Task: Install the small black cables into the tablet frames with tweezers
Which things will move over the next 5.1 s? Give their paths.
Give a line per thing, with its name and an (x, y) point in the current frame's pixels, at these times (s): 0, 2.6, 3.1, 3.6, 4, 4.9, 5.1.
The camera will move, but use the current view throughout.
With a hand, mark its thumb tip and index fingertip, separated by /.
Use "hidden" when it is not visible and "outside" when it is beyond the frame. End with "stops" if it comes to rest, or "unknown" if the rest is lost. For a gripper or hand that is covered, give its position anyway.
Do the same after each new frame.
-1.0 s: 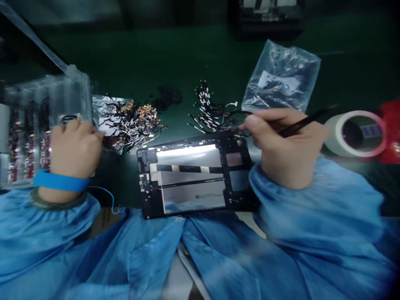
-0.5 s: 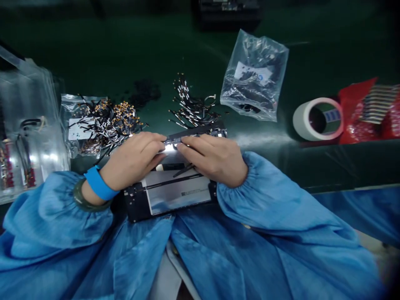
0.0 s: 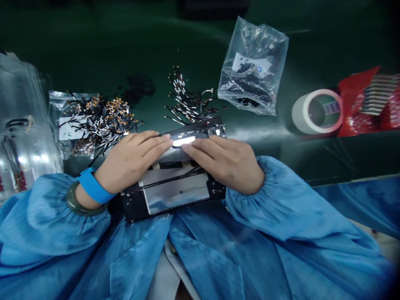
black tablet frame with silver panel: (175, 173) (184, 168) (196, 85) outside stops
black tweezers: (194, 169) (266, 171) (281, 78) (293, 1) (251, 24) (177, 114) (164, 105)
right hand: (195, 152)/(186, 148) (247, 170)/(227, 168) unknown

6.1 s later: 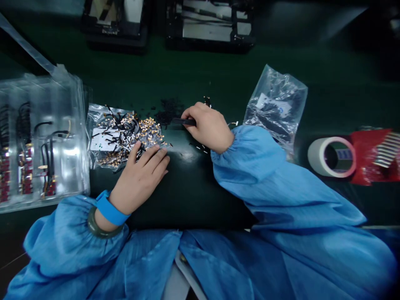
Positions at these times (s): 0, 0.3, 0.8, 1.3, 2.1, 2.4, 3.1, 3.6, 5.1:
black tweezers: (186, 122) (183, 132) (189, 136) (174, 149) (170, 155) (169, 163) (171, 165) (174, 163) (167, 130)
left hand: (163, 170)/(171, 160) (165, 173)/(173, 164) (167, 172)/(172, 162) (168, 176)/(173, 162) (167, 177)/(172, 160) (167, 178)/(171, 164) (165, 179)/(171, 164) (157, 166)/(163, 152) (159, 163)/(164, 152)
right hand: (188, 123)/(181, 121) (185, 132)/(183, 131) (189, 136)/(182, 134) (171, 147)/(169, 147) (167, 145)/(167, 147) (168, 150)/(166, 147) (174, 158)/(165, 145) (173, 154)/(163, 146) (168, 128)/(167, 125)

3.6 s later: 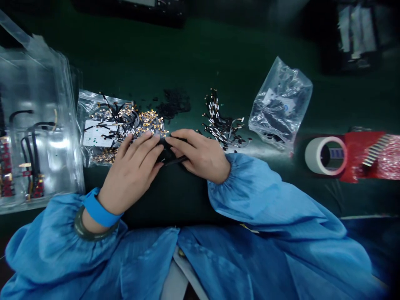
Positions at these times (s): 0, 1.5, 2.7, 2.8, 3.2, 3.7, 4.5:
black tweezers: (177, 160) (169, 124) (181, 140) (175, 145) (168, 161) (166, 163) hidden
left hand: (159, 163)/(166, 149) (160, 160)/(166, 149) (165, 166)/(171, 156) (165, 167)/(171, 156) (162, 169)/(168, 164) (162, 169)/(170, 161) (165, 169)/(175, 158)
right hand: (176, 151)/(165, 142) (171, 122)/(169, 119) (183, 140)/(178, 138) (176, 141)/(172, 140) (173, 149)/(167, 141) (174, 154)/(167, 142) (176, 131)/(174, 126)

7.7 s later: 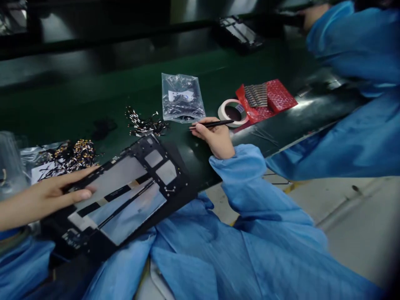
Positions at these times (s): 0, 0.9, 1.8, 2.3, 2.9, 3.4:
black tweezers: (214, 124) hidden (207, 116) (179, 129) (146, 149) (154, 145)

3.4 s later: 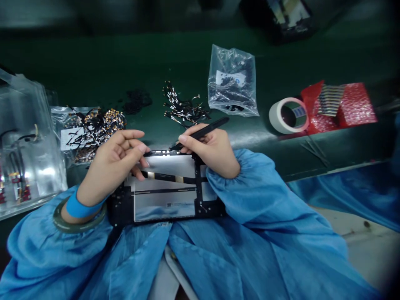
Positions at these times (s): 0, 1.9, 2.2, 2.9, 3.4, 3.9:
black tweezers: (201, 133) (186, 119) (178, 129) (156, 167) (178, 153) (163, 150)
small black flex cable: hidden outside (33, 156) (142, 140) (151, 149) (142, 148)
left hand: (151, 148)/(145, 137) outside unknown
right hand: (175, 139)/(182, 140) (177, 128)/(169, 129) (173, 134)/(165, 137) (152, 151)/(144, 143) (169, 142)/(167, 149) (151, 136)/(143, 137)

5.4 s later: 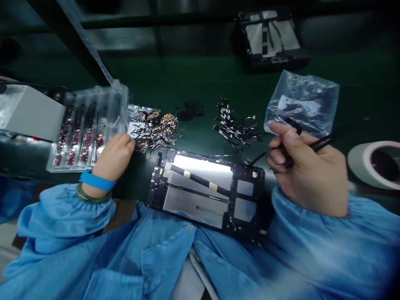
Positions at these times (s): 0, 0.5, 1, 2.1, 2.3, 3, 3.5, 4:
black tweezers: (312, 148) (249, 173) (213, 182) (224, 189) (224, 189) (227, 192) (253, 201) (249, 175)
small black flex cable: (260, 157) (227, 157) (213, 160) (220, 159) stops
right hand: (279, 130)/(274, 126) (238, 161)/(231, 154) (217, 172)/(213, 163) (233, 176)/(226, 170) (234, 175)/(226, 170) (234, 177)/(227, 169) (260, 185)/(243, 173) (241, 170)/(241, 168)

